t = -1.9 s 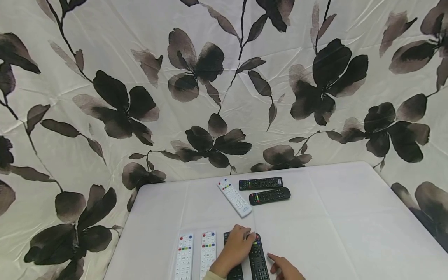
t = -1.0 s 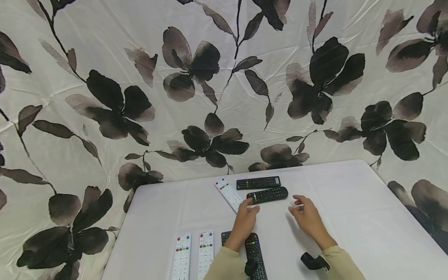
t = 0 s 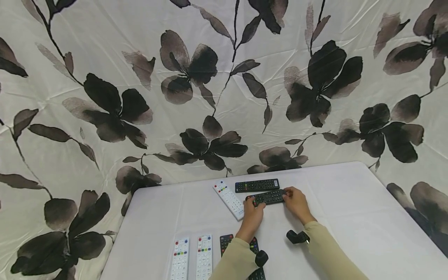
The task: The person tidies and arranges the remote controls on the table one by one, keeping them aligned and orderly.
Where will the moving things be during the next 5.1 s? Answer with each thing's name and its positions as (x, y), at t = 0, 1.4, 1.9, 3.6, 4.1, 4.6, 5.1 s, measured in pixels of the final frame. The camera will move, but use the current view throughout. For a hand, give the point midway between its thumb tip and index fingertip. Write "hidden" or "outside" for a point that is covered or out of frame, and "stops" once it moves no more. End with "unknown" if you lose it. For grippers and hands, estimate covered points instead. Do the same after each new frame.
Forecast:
black remote with rounded ends: (267, 198) (280, 224) (278, 239) (279, 260) stops
left hand: (251, 197) (249, 209) (250, 215) (265, 226) (266, 227) (266, 228) (257, 219)
right hand: (277, 192) (291, 229) (286, 252) unknown

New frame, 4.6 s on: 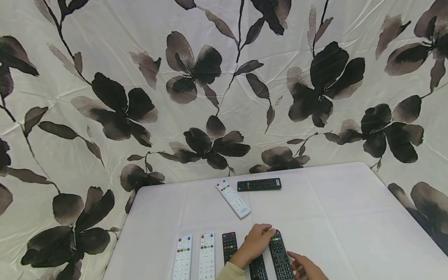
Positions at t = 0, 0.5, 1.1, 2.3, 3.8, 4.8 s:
white remote with colored buttons: (233, 198) (233, 198) (233, 198) (232, 200) (242, 208) (286, 232)
left hand: (268, 226) (259, 217) (224, 200) (206, 190) (209, 192) (251, 205)
right hand: (280, 266) (279, 241) (255, 217) (237, 210) (252, 216) (295, 244)

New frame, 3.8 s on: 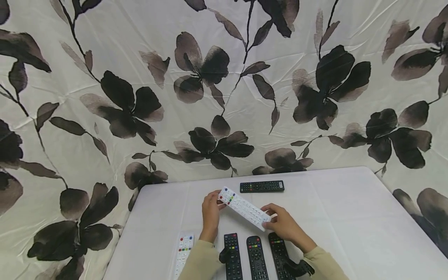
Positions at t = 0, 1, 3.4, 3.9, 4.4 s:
white remote with colored buttons: (245, 208) (289, 232) (310, 259) stops
left hand: (213, 191) (254, 205) (292, 228) (280, 214) (244, 195)
right hand: (255, 217) (298, 245) unknown

